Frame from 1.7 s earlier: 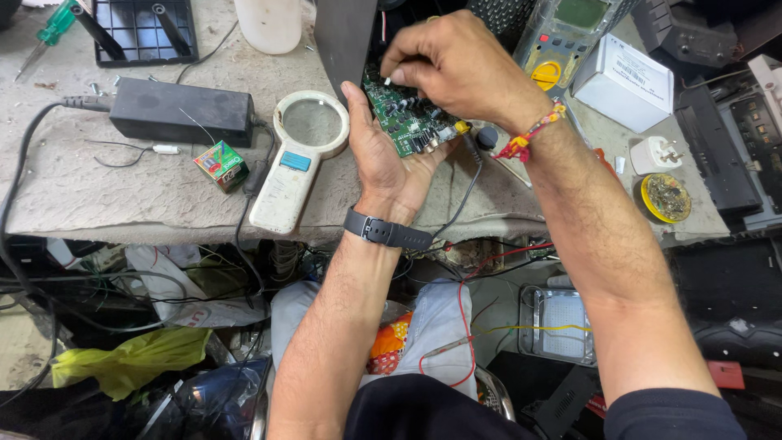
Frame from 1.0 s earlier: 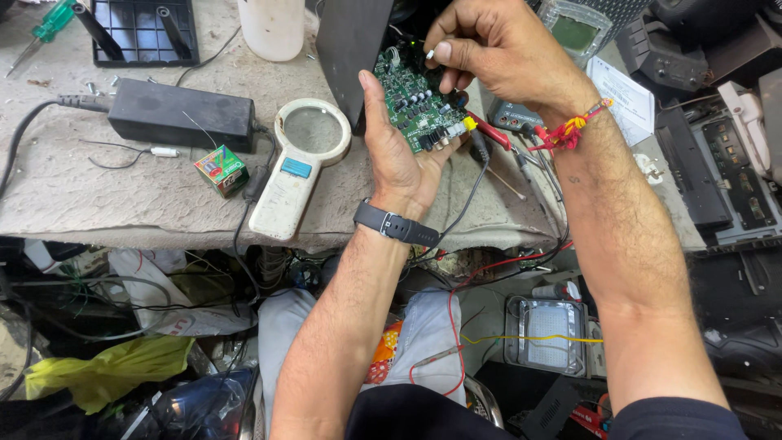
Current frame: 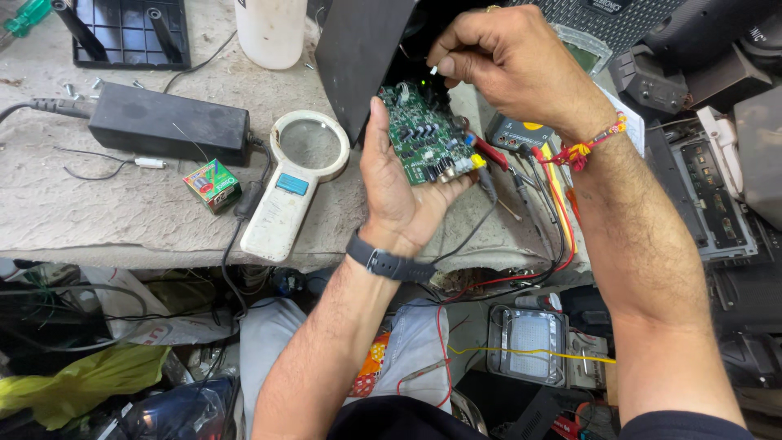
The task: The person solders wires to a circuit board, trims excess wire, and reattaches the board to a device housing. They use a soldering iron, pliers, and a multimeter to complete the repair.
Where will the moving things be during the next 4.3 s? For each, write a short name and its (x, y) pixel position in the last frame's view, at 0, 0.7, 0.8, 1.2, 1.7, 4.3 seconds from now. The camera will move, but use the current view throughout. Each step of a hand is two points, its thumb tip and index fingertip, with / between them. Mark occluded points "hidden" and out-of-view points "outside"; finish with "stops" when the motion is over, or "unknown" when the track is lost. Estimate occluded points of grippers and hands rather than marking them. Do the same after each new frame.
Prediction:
green circuit board: (424, 134) (406, 140) (405, 135) (402, 135) (400, 134) (469, 216)
wire with small white connector: (434, 70) (420, 99) (412, 107) (400, 114) (395, 132) (395, 132)
left hand: (370, 106)/(435, 104) (357, 126)/(404, 110) (354, 124)/(396, 106) (352, 115)/(391, 99) (338, 108)/(387, 97) unknown
right hand: (441, 67)/(436, 60) (428, 100)/(421, 87) (422, 108)/(414, 96) (409, 118)/(404, 106) (418, 175)/(478, 97) (438, 257)/(528, 230)

